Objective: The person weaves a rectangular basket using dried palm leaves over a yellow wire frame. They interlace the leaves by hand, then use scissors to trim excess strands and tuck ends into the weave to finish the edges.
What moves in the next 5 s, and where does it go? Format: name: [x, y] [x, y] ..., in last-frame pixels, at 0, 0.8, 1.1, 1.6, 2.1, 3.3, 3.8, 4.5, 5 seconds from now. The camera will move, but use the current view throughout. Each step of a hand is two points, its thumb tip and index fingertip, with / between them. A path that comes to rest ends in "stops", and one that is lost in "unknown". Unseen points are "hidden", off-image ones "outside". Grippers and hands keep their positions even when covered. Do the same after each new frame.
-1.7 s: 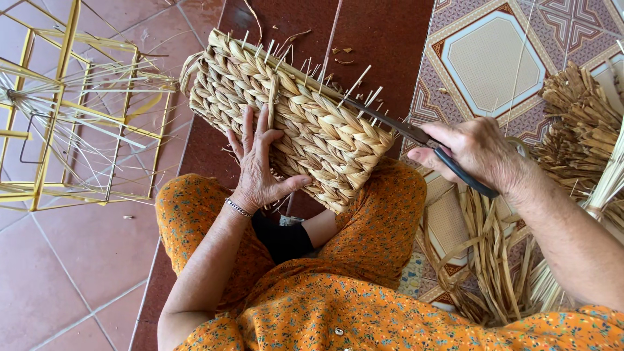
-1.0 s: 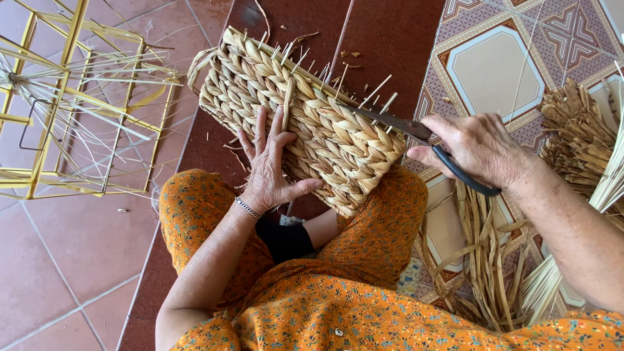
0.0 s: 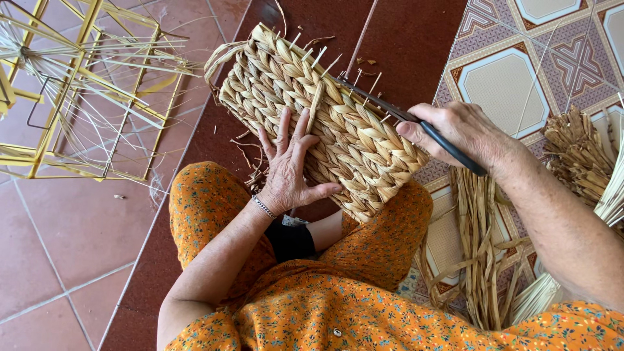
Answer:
woven rectangular basket with yellow wire frame: [322, 121] [320, 124] [317, 123] [316, 124] hidden [337, 137] [330, 148] [333, 152] [335, 155]
large black-handled scissors: [408, 118] [366, 89] [355, 85] [351, 87] [326, 69] [474, 134] [447, 139] [445, 173] [436, 245]
right hand: [403, 131]/[414, 126] [374, 99]/[372, 97] [357, 97]/[363, 95] [356, 98]/[369, 100] [331, 80]/[347, 84] [428, 147]/[452, 131] [414, 152]/[431, 135] [427, 181]/[437, 163] [429, 267]/[449, 239]

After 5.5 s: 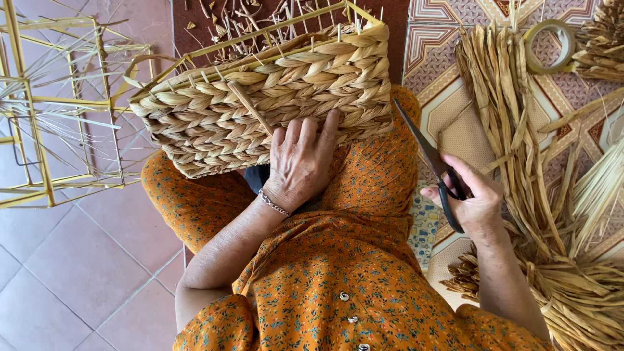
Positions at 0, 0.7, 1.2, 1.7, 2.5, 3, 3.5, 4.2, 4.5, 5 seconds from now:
large black-handled scissors: [437, 164] [430, 157] [425, 197] stops
left hand: [329, 140]/[332, 107] [335, 55]/[371, 14] [339, 68]/[353, 36] [321, 105]/[335, 61] [288, 99]/[269, 60] [277, 97]/[286, 72] [309, 110]/[282, 70] [216, 126]/[202, 105] [213, 119]/[208, 80] [229, 114]/[230, 80]
right hand: [426, 189]/[448, 157] [428, 180]/[434, 161] [371, 73]/[374, 45] [367, 77]/[356, 57] [363, 71]/[353, 61] [334, 84]/[310, 72] [332, 79]/[310, 64] [324, 83]/[302, 73] [286, 101]/[280, 86] [261, 104]/[240, 89]

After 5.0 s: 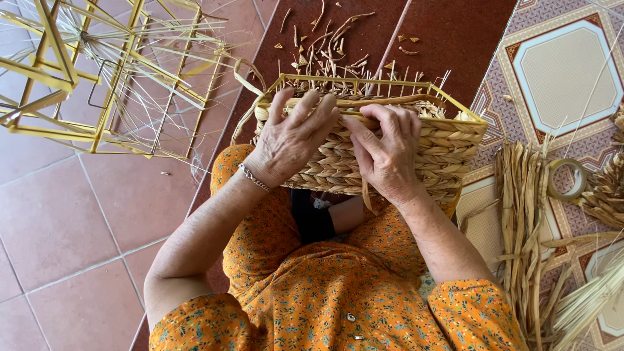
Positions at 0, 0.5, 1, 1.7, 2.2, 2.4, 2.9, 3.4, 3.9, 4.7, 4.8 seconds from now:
left hand: [318, 132]/[338, 108] [309, 147]/[325, 115] [294, 132]/[294, 105] [299, 146]/[311, 117] [291, 124]/[288, 105] [291, 116]/[289, 104] [305, 119]/[303, 98] [324, 115]/[324, 106] [359, 112]/[352, 112] [357, 120]/[358, 110] [344, 104]/[349, 83]
right hand: [348, 135]/[344, 118] [352, 133]/[342, 119] [343, 136]/[338, 121] [343, 133]/[330, 122] [344, 127]/[348, 114] [342, 129]/[346, 119] [366, 141]/[379, 121] [386, 102]/[389, 100] [410, 87]/[418, 88] [363, 118]/[374, 105] [389, 115]/[406, 92]

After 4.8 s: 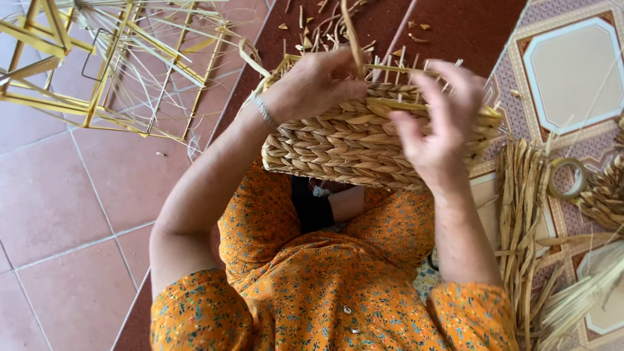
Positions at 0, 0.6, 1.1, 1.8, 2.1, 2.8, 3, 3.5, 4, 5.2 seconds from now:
woven rectangular basket with yellow wire frame: [375, 127] [382, 124] [388, 98] [401, 110] [404, 110] [369, 94] [349, 92] [312, 106] [271, 116] [273, 110]
left hand: [354, 91]/[359, 69] [283, 118]/[269, 94] [300, 151]/[278, 114] [359, 192]/[348, 156] [345, 180]/[334, 144] [276, 125]/[257, 108] [271, 127]/[264, 115] [241, 155]/[241, 134] [222, 157]/[207, 135] [228, 163]/[197, 147]
right hand: [399, 105]/[419, 82] [482, 154]/[466, 167] [503, 123]/[486, 101] [516, 133]/[508, 122] [504, 137]/[497, 127] [406, 153]/[427, 135] [343, 163]/[351, 147] [284, 208]/[281, 192] [345, 128]/[358, 99] [344, 118]/[359, 86]

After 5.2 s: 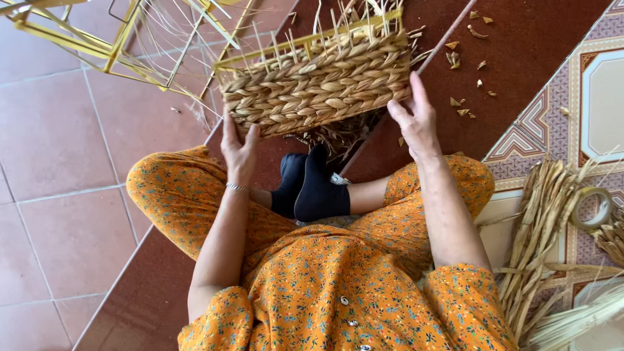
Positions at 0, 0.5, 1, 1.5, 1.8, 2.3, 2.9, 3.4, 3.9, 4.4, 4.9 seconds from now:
woven rectangular basket with yellow wire frame: [316, 78] [322, 77] [330, 76] [325, 78] [320, 77] [318, 76] [316, 74] stops
large black-handled scissors: [472, 252] [472, 252] [470, 255] [465, 255] [508, 256] [390, 134] [373, 116] [363, 117] [369, 94] [359, 86] [339, 86]
left hand: [256, 125]/[227, 101] [264, 118]/[231, 93] [277, 117]/[268, 97] [315, 116]/[314, 108] [316, 113]/[316, 105] [316, 111]/[313, 108] [316, 110]/[313, 107] [308, 109]/[305, 106] [285, 105]/[282, 93] [301, 54]/[301, 59] [303, 56]/[301, 58]
right hand: [390, 104]/[414, 71] [517, 211]/[521, 212] [448, 258]/[468, 252] [456, 267]/[474, 267] [501, 266]/[520, 251] [389, 159]/[403, 124] [387, 140]/[379, 107] [368, 142]/[372, 108] [370, 124]/[390, 88] [359, 117]/[373, 79] [347, 117]/[351, 77]

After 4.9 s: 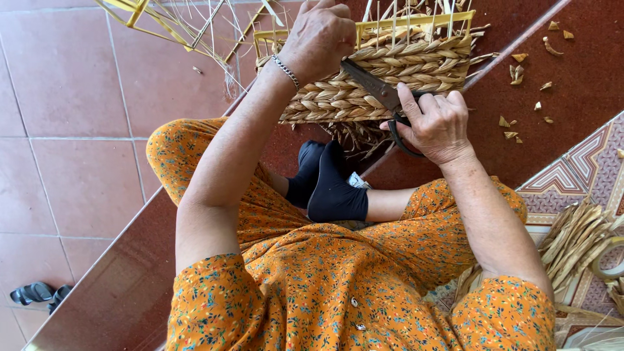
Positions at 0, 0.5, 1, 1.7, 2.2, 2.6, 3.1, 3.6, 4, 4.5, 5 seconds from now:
woven rectangular basket with yellow wire frame: [365, 68] [367, 74] [372, 63] [363, 67] [375, 62] [379, 60] [384, 59] [380, 62] [339, 87] [328, 103] [322, 100]
large black-handled scissors: [390, 98] [420, 98] [386, 100] [419, 102] [383, 124] [375, 121] [487, 93] [530, 83] [456, 95] [462, 131] [466, 133]
left hand: [348, 46]/[346, 48] [228, 30]/[233, 36] [274, 89]/[273, 80] [305, 97]/[290, 74] [307, 79]/[302, 72] [301, 89]/[306, 79] [302, 95]/[282, 66] [338, 145]/[316, 90] [363, 164]/[362, 124] [365, 168]/[363, 134] [372, 159]/[346, 97]
right hand: [384, 125]/[401, 83] [400, 124]/[432, 86] [374, 132]/[401, 94] [397, 130]/[439, 93] [377, 151]/[396, 115] [371, 142]/[384, 108] [463, 104]/[494, 84] [512, 95]/[523, 87] [441, 96]/[453, 85] [438, 165]/[480, 122] [443, 165]/[480, 128]

